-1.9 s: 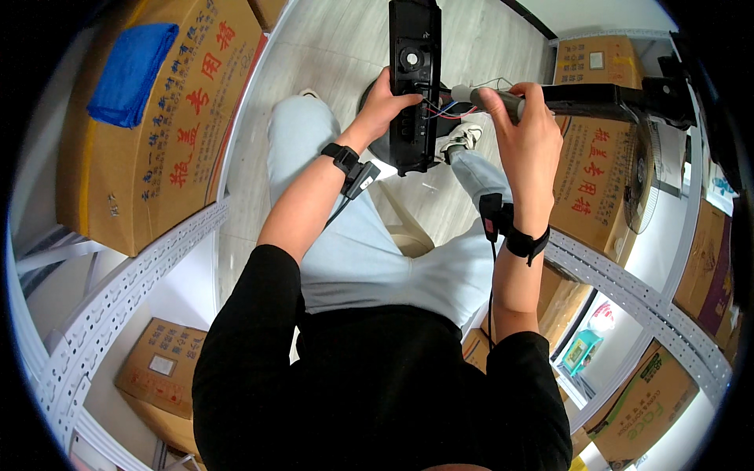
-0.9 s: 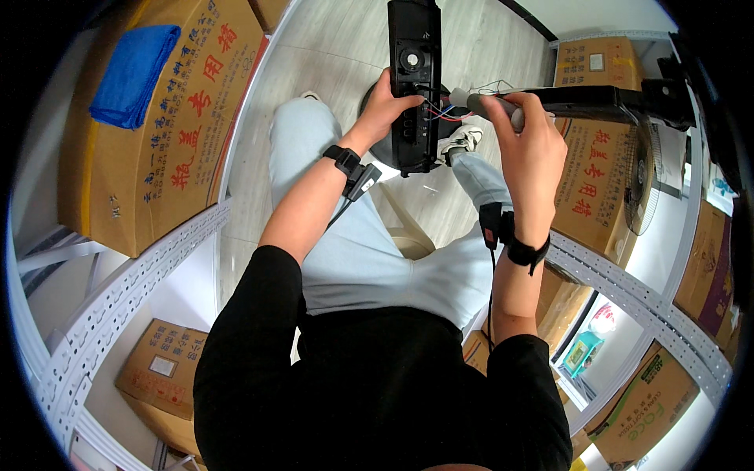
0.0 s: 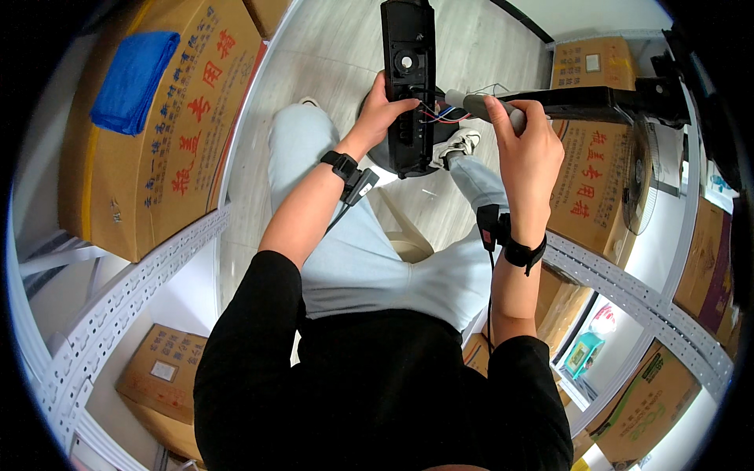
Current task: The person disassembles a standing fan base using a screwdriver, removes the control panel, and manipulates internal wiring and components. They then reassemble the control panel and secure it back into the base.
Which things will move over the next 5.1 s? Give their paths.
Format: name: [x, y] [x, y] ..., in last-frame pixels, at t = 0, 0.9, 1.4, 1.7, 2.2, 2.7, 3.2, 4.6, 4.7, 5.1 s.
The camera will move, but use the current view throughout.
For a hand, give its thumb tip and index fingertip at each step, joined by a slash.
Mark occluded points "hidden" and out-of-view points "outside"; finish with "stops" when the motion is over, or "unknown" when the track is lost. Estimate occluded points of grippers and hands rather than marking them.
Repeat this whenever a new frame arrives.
gray-handled screwdriver: [478, 106] [484, 111] [497, 95] [485, 83] [467, 70] [468, 66] [471, 66] [487, 127] stops
left hand: [417, 101]/[405, 74] [417, 100]/[404, 74] [415, 97]/[407, 73] [418, 101]/[408, 77] [420, 102]/[411, 76] [419, 102]/[413, 77] [420, 103]/[414, 78] [410, 86]/[414, 82] [411, 87]/[414, 83] [415, 91]/[419, 86]
right hand: [489, 113]/[511, 103] [482, 114]/[501, 99] [501, 102]/[524, 94] [488, 93]/[511, 84] [464, 77]/[486, 68] [464, 77]/[488, 68] [467, 75]/[490, 68] [501, 139]/[512, 130] stops

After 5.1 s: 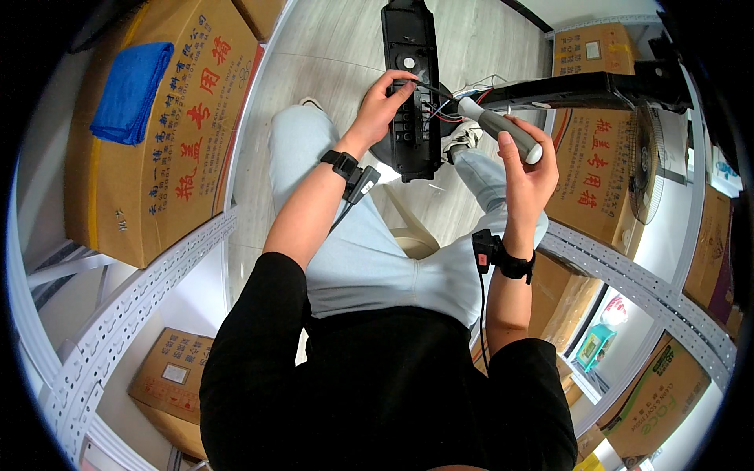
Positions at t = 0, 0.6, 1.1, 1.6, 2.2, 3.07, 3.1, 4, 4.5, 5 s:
gray-handled screwdriver: [490, 120] [490, 120] [506, 126] [489, 169] [478, 166] [470, 155] [470, 153] [472, 157] stops
left hand: [413, 87]/[416, 81] [413, 87]/[417, 81] [422, 103]/[412, 61] unknown
right hand: [500, 134]/[514, 120] [499, 134]/[513, 118] [516, 145]/[533, 129] [497, 179]/[510, 163] [485, 181]/[497, 162] [466, 162]/[487, 135] [469, 163]/[488, 135] [469, 158]/[491, 136] [488, 165]/[493, 146] [473, 164]/[491, 148]

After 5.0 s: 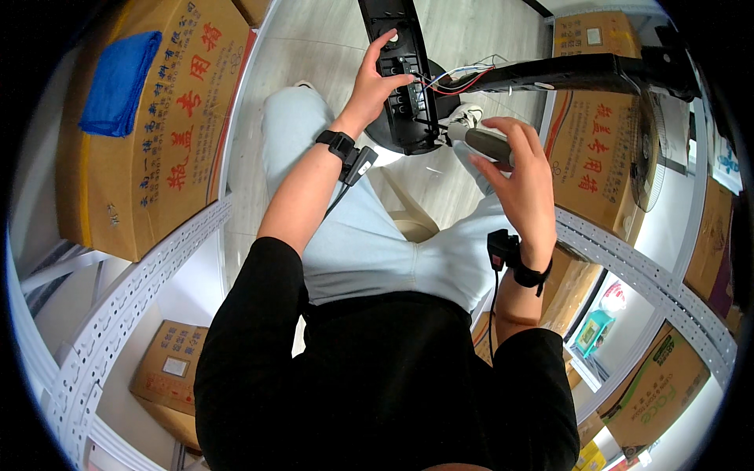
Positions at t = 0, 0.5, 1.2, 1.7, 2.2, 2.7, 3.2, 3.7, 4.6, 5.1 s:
black fan control panel: [399, 67] [401, 67] [402, 68] [402, 68] [399, 66] [396, 66] [398, 66] [395, 66] [397, 68] [383, 66]
gray-handled screwdriver: [477, 139] [477, 136] [478, 137] [474, 138] [475, 133] [471, 134] [472, 136] [472, 135] [489, 136] [540, 148]
left hand: [413, 80]/[395, 33] [416, 81]/[397, 31] [414, 81]/[395, 32] [415, 81]/[397, 32] [410, 74]/[390, 34] [403, 71]/[405, 51] [404, 73]/[404, 54] [403, 73]/[404, 53] [405, 74]/[406, 55] [390, 73]/[391, 55]
right hand: [474, 143]/[493, 127] [478, 148]/[496, 127] [477, 152]/[498, 128] [473, 151]/[496, 133] [487, 154]/[494, 128] [481, 151]/[495, 129] [481, 150]/[498, 131] [481, 150]/[497, 129] [499, 152]/[516, 129] [543, 138]/[552, 129]

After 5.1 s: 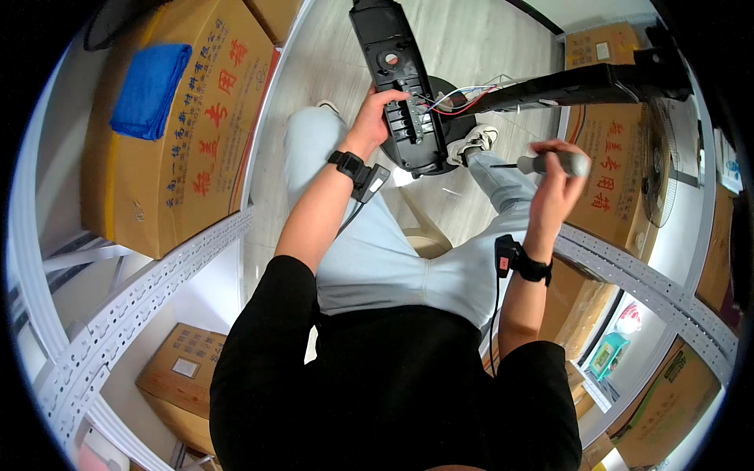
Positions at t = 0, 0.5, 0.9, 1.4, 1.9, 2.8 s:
gray-handled screwdriver: [545, 164] [444, 126] [452, 107] [465, 83] [447, 82] [433, 83]
round white timer switch: hidden [444, 99] [437, 106] [442, 74] [420, 78] [410, 77]
left hand: [405, 94]/[406, 76] [394, 94]/[391, 77] [395, 95]/[387, 76] [391, 92]/[385, 75] [383, 72]/[410, 74] [392, 73]/[403, 72]
right hand: [548, 154]/[556, 145] [439, 130]/[447, 114] [432, 115]/[438, 98] [440, 80]/[448, 68] [420, 84]/[429, 70] [410, 85]/[427, 69]

